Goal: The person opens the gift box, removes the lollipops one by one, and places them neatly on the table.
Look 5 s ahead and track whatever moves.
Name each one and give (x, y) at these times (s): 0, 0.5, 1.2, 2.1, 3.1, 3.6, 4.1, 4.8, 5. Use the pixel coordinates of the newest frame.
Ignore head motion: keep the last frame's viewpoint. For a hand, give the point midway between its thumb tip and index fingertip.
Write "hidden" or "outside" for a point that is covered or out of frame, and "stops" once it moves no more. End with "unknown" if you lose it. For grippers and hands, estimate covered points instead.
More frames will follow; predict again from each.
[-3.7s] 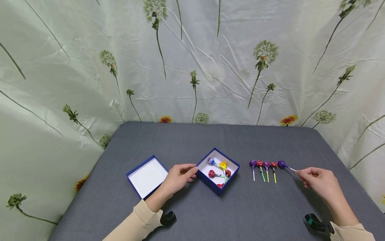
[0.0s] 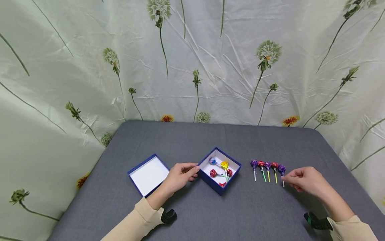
right hand: (286, 183) (273, 167) (247, 156) (223, 166) (228, 168) (228, 168) (227, 168) (226, 165) (226, 163)

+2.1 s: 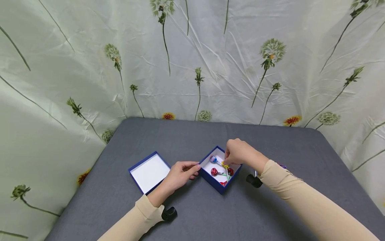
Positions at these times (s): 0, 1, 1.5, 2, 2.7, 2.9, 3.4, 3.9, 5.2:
blue lollipop with yellow stick: (215, 161) (215, 161) (215, 161) (215, 161) (216, 160) (216, 160) (219, 158) (226, 153) (260, 175)
right hand: (224, 165) (229, 167) (229, 167) (229, 167) (228, 164) (227, 162) (228, 160) (238, 158) (274, 188)

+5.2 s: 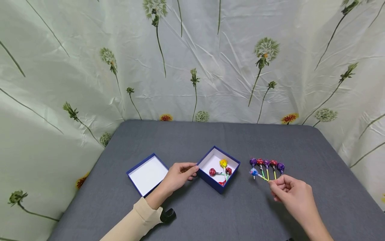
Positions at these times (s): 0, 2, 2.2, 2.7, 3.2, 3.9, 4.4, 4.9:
blue lollipop with yellow stick: (257, 174) (257, 190) (257, 190) (256, 191) (253, 191) stops
right hand: (270, 186) (262, 213) (262, 212) (261, 214) (260, 210) (242, 175) (226, 171) (224, 175)

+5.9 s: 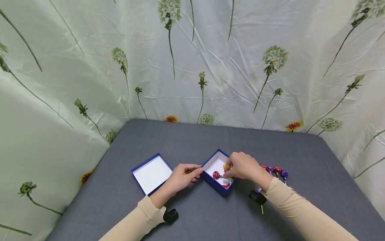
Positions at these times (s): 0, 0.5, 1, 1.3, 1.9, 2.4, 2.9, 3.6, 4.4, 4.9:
red lollipop with green stick: (218, 175) (218, 175) (213, 174) (214, 174) (212, 173) (212, 173) (214, 170) (225, 166) (246, 169) (260, 177)
right hand: (225, 177) (220, 177) (214, 176) (219, 176) (220, 177) (219, 176) (223, 173) (234, 172) (253, 179) (265, 190)

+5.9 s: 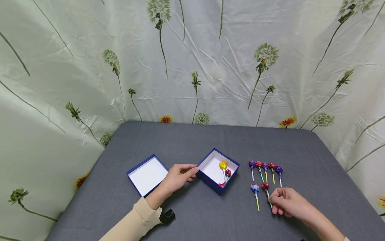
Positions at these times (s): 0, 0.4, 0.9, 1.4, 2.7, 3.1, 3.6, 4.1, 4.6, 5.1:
red lollipop with green stick: (266, 190) (267, 191) (265, 192) (265, 192) (271, 206) stops
right hand: (269, 203) (268, 205) (268, 207) (268, 207) (246, 177) (239, 172) (235, 170) stops

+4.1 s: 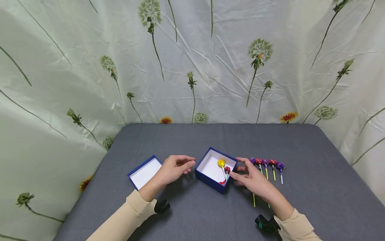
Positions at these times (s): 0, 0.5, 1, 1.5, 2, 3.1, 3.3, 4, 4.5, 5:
left hand: (194, 163) (204, 155) (218, 166) (222, 174) (223, 177) (224, 179) (224, 179) (226, 177) stops

